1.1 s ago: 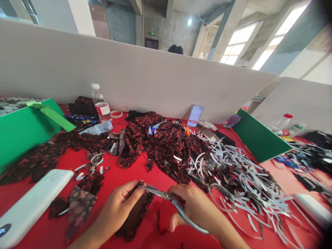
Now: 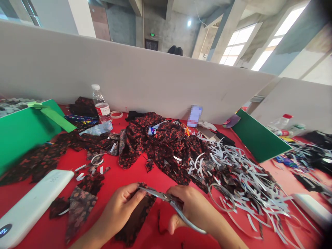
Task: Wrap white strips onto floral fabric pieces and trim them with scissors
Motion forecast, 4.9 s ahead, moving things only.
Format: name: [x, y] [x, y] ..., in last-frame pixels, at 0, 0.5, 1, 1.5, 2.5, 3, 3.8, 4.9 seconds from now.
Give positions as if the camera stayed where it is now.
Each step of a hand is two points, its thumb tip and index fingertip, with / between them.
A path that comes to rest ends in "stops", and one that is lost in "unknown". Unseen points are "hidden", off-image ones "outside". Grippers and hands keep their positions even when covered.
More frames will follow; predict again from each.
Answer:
silver scissors: [171, 201] [171, 201] [172, 200] [171, 200] [171, 202] [183, 170] [190, 180] [190, 180]
rectangular floral fabric piece: [136, 219] [136, 222] [137, 218] [137, 222] [136, 226] [135, 216] [142, 219] [139, 200]
left hand: [147, 190]/[150, 199] [147, 193]/[151, 200] [146, 189]/[151, 198] [147, 190]/[151, 200] [148, 194]/[154, 202] [145, 183]/[151, 185] [145, 182]/[151, 178] [142, 183]/[146, 182]
right hand: [163, 234]/[171, 206] [163, 235]/[171, 207] [164, 230]/[173, 208] [164, 233]/[174, 209] [163, 230]/[174, 209] [184, 181]/[182, 169] [154, 189]/[157, 195] unknown

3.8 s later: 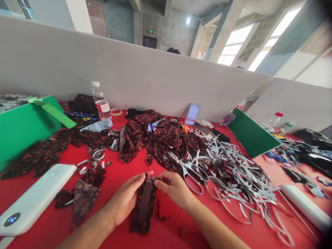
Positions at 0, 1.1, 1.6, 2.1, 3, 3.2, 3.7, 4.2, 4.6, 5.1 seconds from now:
rectangular floral fabric piece: [144, 205] [141, 189] [137, 199] [152, 190] [156, 192] stops
curled white tape strip: hidden hidden hidden hidden hidden hidden [238, 205] [162, 173] [159, 180] [157, 182]
left hand: [146, 174]/[151, 171] [143, 175]/[146, 174] [139, 172]/[143, 170] [149, 198]/[148, 171] [140, 185]/[148, 171] [141, 186]/[149, 172] [145, 187]/[149, 172] [147, 172]/[148, 171] [150, 175]/[149, 178] [153, 170]/[150, 172]

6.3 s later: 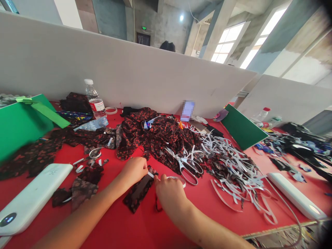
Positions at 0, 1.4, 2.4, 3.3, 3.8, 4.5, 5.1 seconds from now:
rectangular floral fabric piece: [139, 191] hidden [149, 200] [143, 197] [137, 178] [152, 187] [152, 180]
curled white tape strip: [155, 177] [161, 173] [159, 171] [156, 174] [170, 157] [172, 162] [172, 162]
right hand: [162, 183]/[158, 181] [168, 179]/[161, 165] [152, 177]/[155, 173] [158, 177]/[154, 173] [165, 173]/[161, 177] [154, 169]/[159, 173] [160, 164]/[163, 168]

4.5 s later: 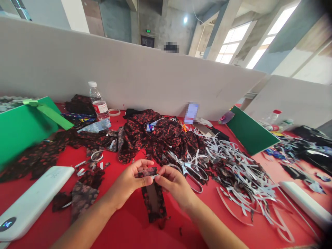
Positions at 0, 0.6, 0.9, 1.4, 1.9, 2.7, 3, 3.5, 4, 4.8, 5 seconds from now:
rectangular floral fabric piece: [153, 196] [154, 188] [153, 188] [159, 188] [154, 184] [154, 192] [154, 192] [154, 192] [154, 191] [153, 185] [154, 185]
left hand: [154, 177]/[153, 164] [150, 170]/[153, 176] [153, 170]/[156, 173] [151, 168]/[158, 171] [154, 172]/[154, 167] [158, 180]/[158, 173] [159, 181]/[159, 175] [160, 181]/[160, 176] [158, 178]/[158, 172] [157, 180]/[159, 174] [158, 181]/[160, 174]
right hand: [155, 176]/[160, 179] [162, 170]/[166, 174] [161, 170]/[165, 175] [165, 167]/[168, 173] [165, 165]/[165, 167] [165, 171]/[164, 176] [166, 173]/[165, 178] [167, 173]/[166, 178] [166, 171]/[164, 176] [167, 175]/[165, 178] [168, 176]/[167, 180]

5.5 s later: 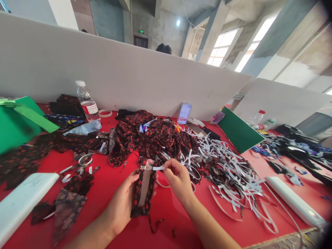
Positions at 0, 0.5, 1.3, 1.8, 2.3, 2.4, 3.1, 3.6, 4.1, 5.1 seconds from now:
rectangular floral fabric piece: [144, 190] [143, 193] [147, 201] [144, 207] [140, 203] [142, 201] [143, 205] [142, 204] [138, 202] [146, 196]
left hand: [141, 174]/[147, 168] [142, 174]/[152, 177] [150, 180]/[159, 187] [148, 179]/[155, 183] [144, 174]/[150, 179] [144, 173]/[152, 180] [145, 173]/[156, 184] [144, 174]/[155, 183] [141, 171]/[151, 186] unknown
right hand: [167, 170]/[166, 172] [166, 160]/[162, 156] [154, 176]/[154, 177] [150, 180]/[147, 182] [150, 182]/[146, 171] [162, 170]/[156, 163] [160, 177]/[160, 178] [158, 179]/[161, 178] [153, 181]/[151, 186] [153, 173]/[156, 179]

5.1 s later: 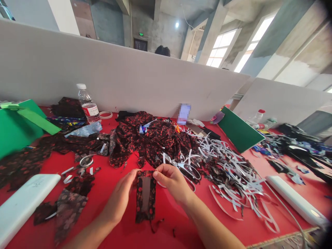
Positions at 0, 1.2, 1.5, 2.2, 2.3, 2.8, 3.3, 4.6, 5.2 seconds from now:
rectangular floral fabric piece: [146, 196] [140, 185] [145, 211] [141, 212] [138, 200] [140, 202] [138, 187] [146, 181] [146, 180]
curled white tape strip: hidden [163, 180] [162, 180] [156, 171] [151, 180] [152, 177] [152, 191] [153, 195] [152, 183]
right hand: [153, 173]/[156, 178] [155, 170]/[154, 171] [153, 170]/[153, 173] [161, 178]/[160, 181] [157, 178]/[158, 181] [159, 168]/[160, 168] [145, 181]/[143, 184] [149, 179]/[149, 186] [165, 189]/[157, 169]

